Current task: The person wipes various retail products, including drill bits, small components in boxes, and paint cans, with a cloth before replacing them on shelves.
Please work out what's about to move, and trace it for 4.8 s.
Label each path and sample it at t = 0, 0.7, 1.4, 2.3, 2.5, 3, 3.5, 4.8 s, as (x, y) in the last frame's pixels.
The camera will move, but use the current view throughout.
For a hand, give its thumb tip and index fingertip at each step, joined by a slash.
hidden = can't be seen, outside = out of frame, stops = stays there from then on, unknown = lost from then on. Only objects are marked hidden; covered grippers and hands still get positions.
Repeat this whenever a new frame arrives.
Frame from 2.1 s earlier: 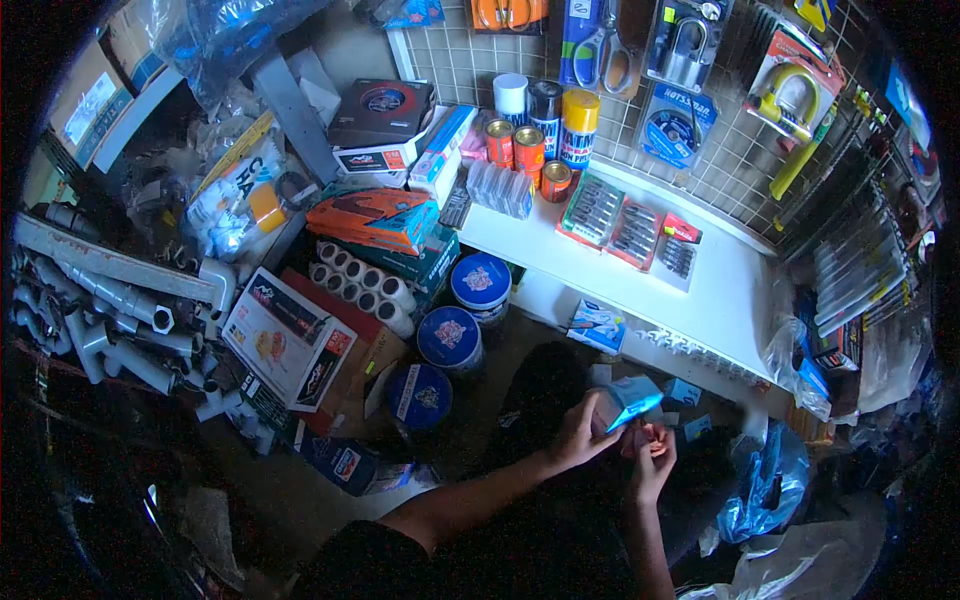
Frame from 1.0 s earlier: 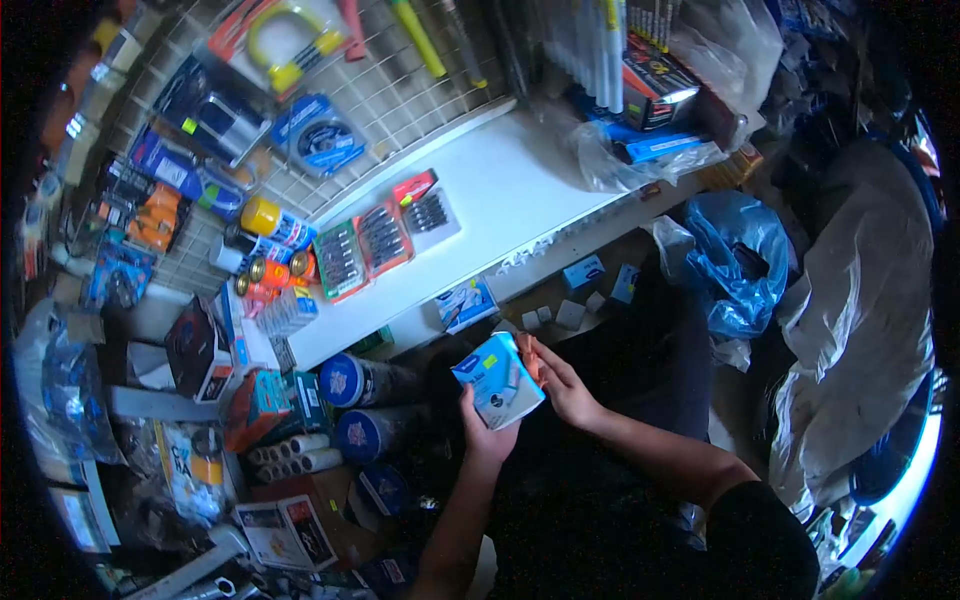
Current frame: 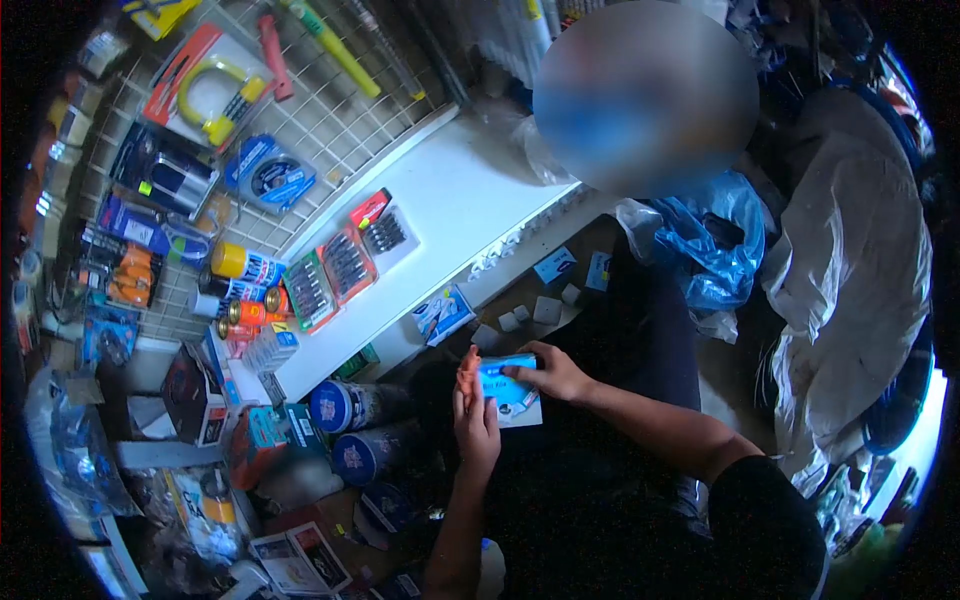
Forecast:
small blue cardboard box: (510, 390) (496, 287) hidden hidden (523, 285) stops
orange cloth: (468, 372) (447, 373) (447, 372) (448, 391) (462, 406) (466, 349) (486, 343) (471, 368)
red and white Makita bit pack: (382, 229) (382, 229) (382, 229) (488, 299) (494, 351) (498, 397) (523, 355) (442, 369)
left hand: (492, 400)/(477, 374) (438, 380)/(434, 370) (440, 377)/(435, 367) (442, 394)/(435, 376) (464, 408)/(450, 377) (462, 341)/(440, 320) (517, 382)/(514, 347) (472, 378)/(476, 353)
right hand: (508, 369)/(519, 356) (506, 295)/(489, 268) (440, 328)/(427, 318) (500, 310)/(487, 290) (515, 333)/(490, 329) (500, 363)/(470, 376) (530, 331)/(494, 343) (492, 400)/(468, 383)

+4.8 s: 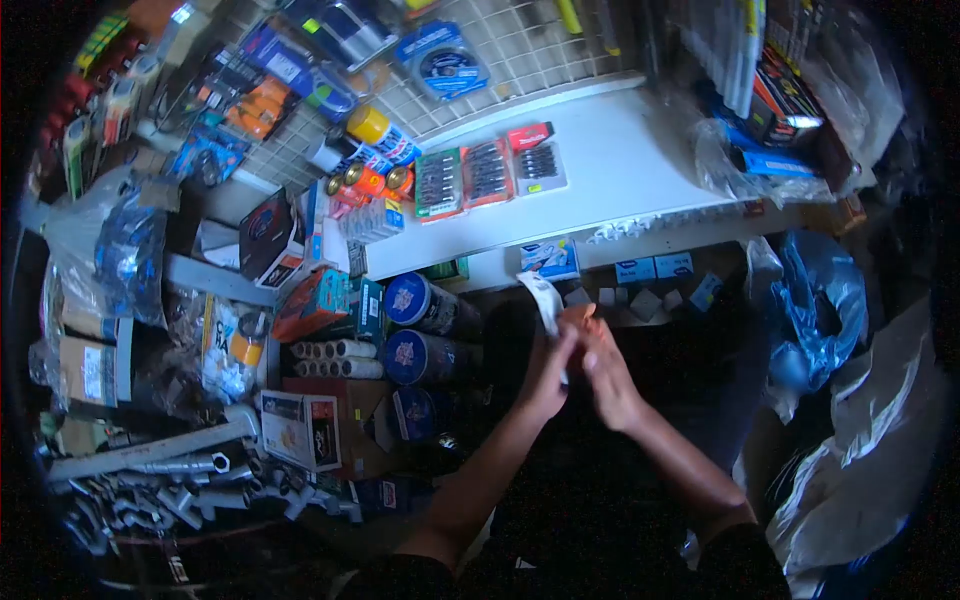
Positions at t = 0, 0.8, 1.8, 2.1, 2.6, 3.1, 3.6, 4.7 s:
orange cloth: (579, 318) (540, 351) (616, 391) (620, 389) (622, 379) (619, 375) (527, 360) (540, 372)
red and white Makita bit pack: (546, 307) (547, 360) (403, 310) (395, 322) stops
green socket bit pack: (438, 181) (438, 181) (438, 181) (438, 181) (437, 176) (523, 353) (552, 398) (540, 412)
left hand: (571, 329)/(580, 309) (516, 348)/(557, 341) (423, 322)/(384, 312) (439, 245)/(416, 232) (457, 191)/(400, 172) (468, 353)/(567, 358) (504, 350)/(573, 325) (531, 373)/(579, 326)
right hand: (585, 356)/(567, 331) (553, 386)/(551, 382) (612, 376)/(614, 371) (610, 370)/(612, 371) (617, 361)/(619, 358) (623, 347)/(610, 346) (557, 366)/(542, 315) (553, 386)/(539, 333)

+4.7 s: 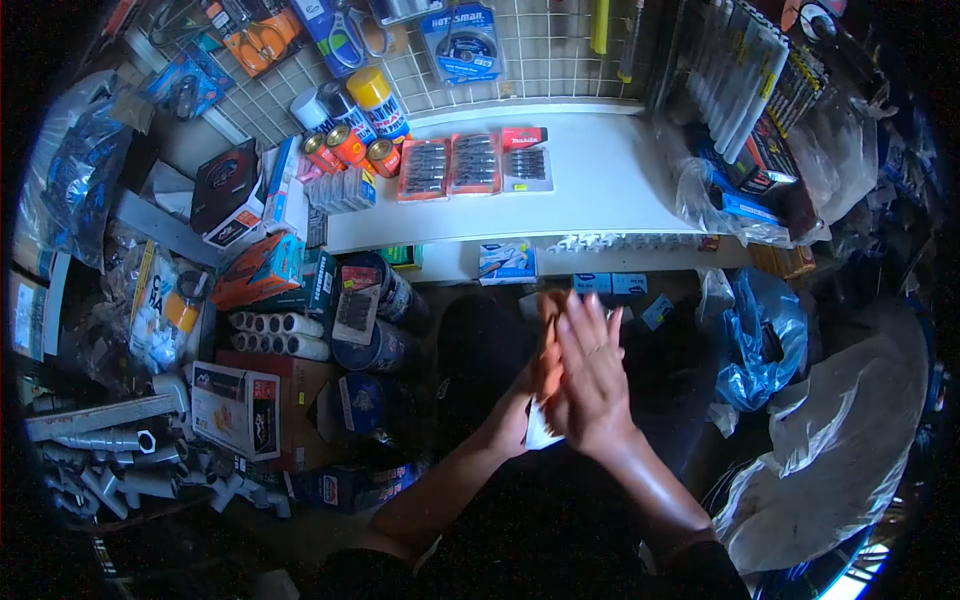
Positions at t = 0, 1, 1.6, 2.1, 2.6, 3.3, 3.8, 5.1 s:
orange cloth: (549, 360) (600, 376) (536, 386) (524, 371) (513, 358) (582, 402) (590, 390) (596, 391)
green socket bit pack: (542, 402) (539, 360) (550, 348) (538, 371) (496, 359) (346, 369) stops
orange socket bit pack: (425, 168) (425, 168) (425, 168) (425, 168) (425, 168) (425, 168) (425, 168) (430, 229)
left hand: (537, 361)/(579, 320) (500, 336)/(567, 329) (510, 362)/(577, 340) (524, 354)/(568, 331) (472, 336)/(532, 313) (343, 356)/(336, 348) (402, 282)/(388, 265) (431, 250)/(415, 233)
right hand: (555, 376)/(558, 320) (603, 362)/(603, 347) (526, 407)/(545, 337) (526, 370)/(506, 325) (527, 395)/(517, 350) (585, 381)/(579, 367) (599, 368)/(588, 363) (608, 367)/(600, 359)

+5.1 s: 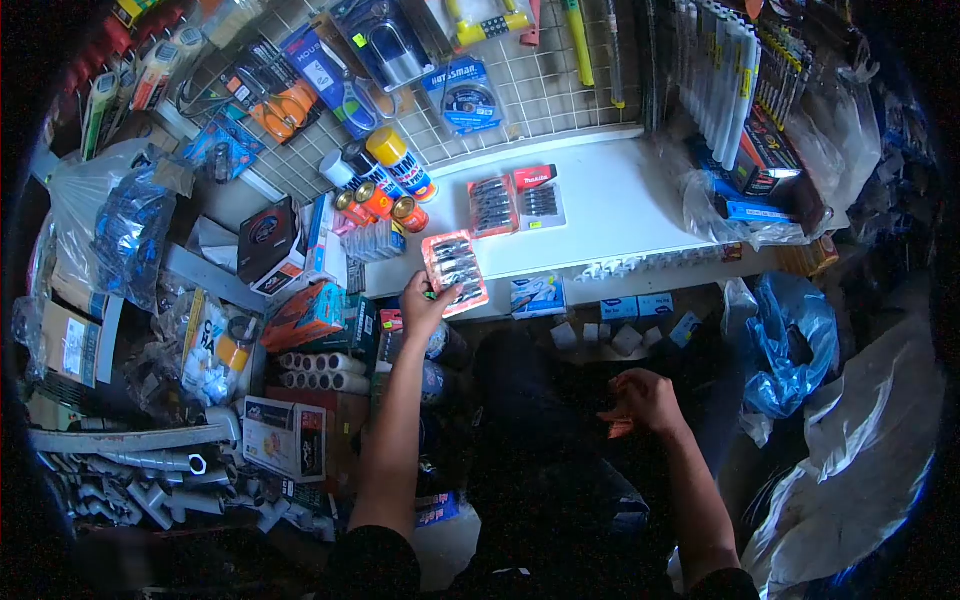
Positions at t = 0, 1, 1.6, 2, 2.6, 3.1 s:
orange cloth: (619, 411) (614, 393) (524, 415) (489, 380) (501, 373) (556, 352)
orange socket bit pack: (454, 271) (545, 390) (550, 379) (528, 361) (542, 371) (535, 411)
left hand: (458, 291)/(442, 276) (492, 355)/(574, 339) (500, 371)/(554, 342) (470, 365)/(548, 331) (466, 375)/(549, 340) (479, 384)/(541, 359)
right hand: (629, 387)/(621, 380) (600, 397)/(617, 366) (533, 434)/(524, 378) (514, 428)/(492, 383) (531, 447)/(515, 409) (564, 354)/(554, 330)

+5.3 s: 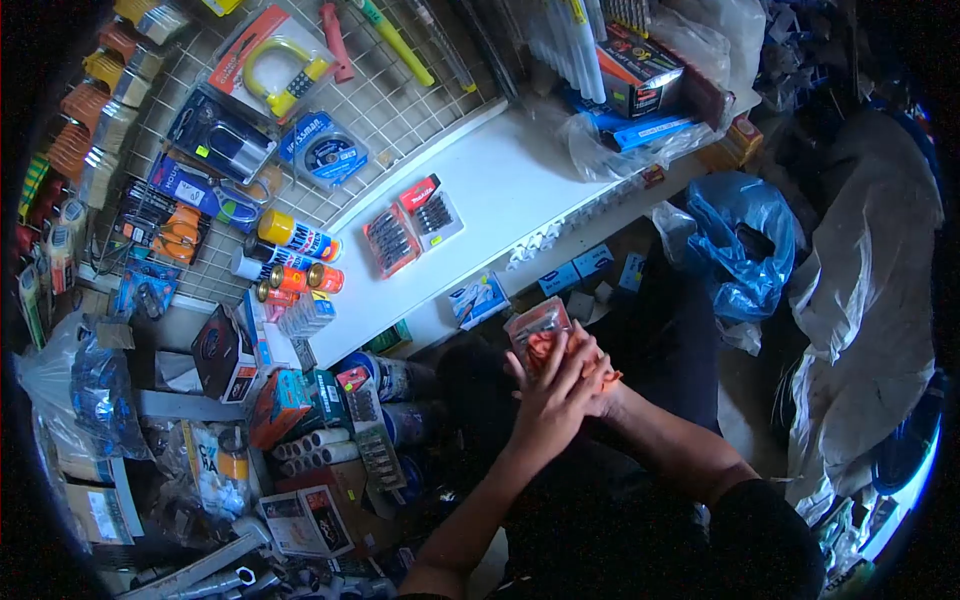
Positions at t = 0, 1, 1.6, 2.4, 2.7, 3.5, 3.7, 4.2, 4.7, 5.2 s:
orange cloth: (558, 357) (567, 360) (495, 394) (480, 387) (477, 385) (475, 386) (473, 387) (475, 403) (491, 373) (502, 363)
orange socket bit pack: (542, 333) (541, 337) (405, 390) (350, 400) stops
orange socket bit pack: (390, 240) (390, 240) (390, 240) (390, 240) (390, 240) (414, 277) (414, 275) (531, 343) (558, 335) (564, 338)
left hand: (586, 385)/(601, 357) (568, 379)/(572, 363) (494, 396)/(476, 378) (483, 387)/(469, 377) (482, 390)/(469, 376) (483, 392)/(464, 379) (476, 392)/(451, 374) (482, 422)/(472, 408) (481, 393)/(488, 363) (488, 390)/(493, 356)
right hand: (560, 345)/(527, 336) (571, 335)/(537, 337) (421, 415)/(373, 380) (361, 379)/(328, 378) (394, 296)/(370, 265) (412, 316)/(402, 276) (413, 309)/(387, 259) (533, 320)/(504, 330) (588, 297)/(524, 312) (609, 298)/(529, 314)

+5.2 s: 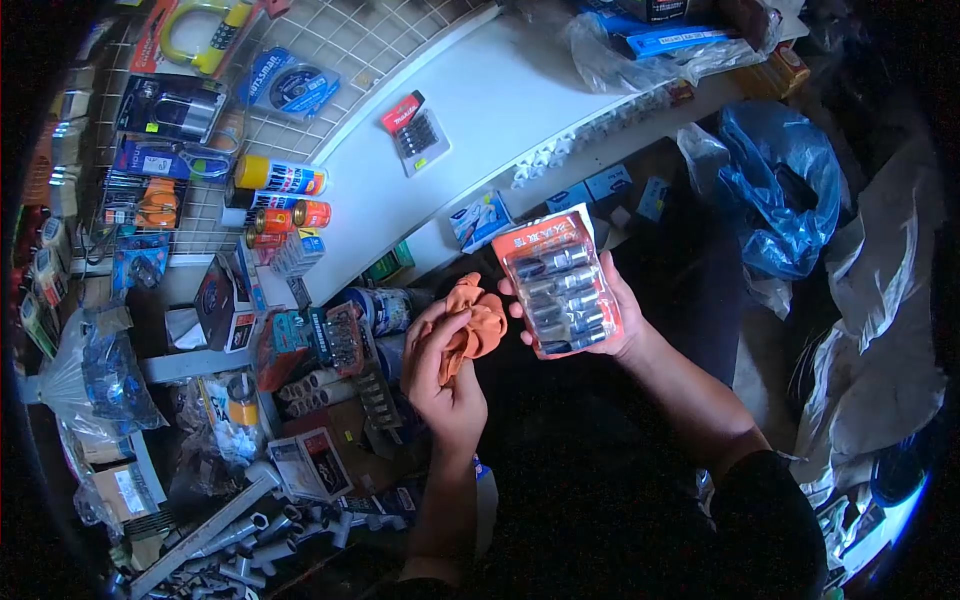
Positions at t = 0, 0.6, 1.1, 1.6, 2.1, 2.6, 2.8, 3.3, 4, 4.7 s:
orange cloth: (473, 321) (479, 324) (473, 325) (468, 330) (475, 330) (473, 332) (471, 333) (473, 335) (548, 388) (557, 362)
orange socket bit pack: (558, 283) (554, 274) (550, 269) (556, 274) (570, 272) (535, 289) (546, 278) (554, 278) (559, 291) (545, 285)
left hand: (457, 351)/(459, 314) (464, 349)/(467, 318) (461, 346)/(461, 320) (455, 352)/(455, 324) (462, 351)/(463, 324) (461, 355)/(461, 325) (460, 354)/(459, 326) (463, 354)/(462, 327) (533, 391)/(535, 322) (561, 369)/(558, 320)
right hand: (612, 244)/(514, 256) (597, 233)/(517, 248) (556, 251)/(536, 255) (599, 249)/(513, 253) (623, 242)/(526, 245) (554, 279)/(509, 271) (578, 260)/(513, 256) (591, 257)/(520, 249) (602, 274)/(517, 264) (601, 257)/(508, 268)

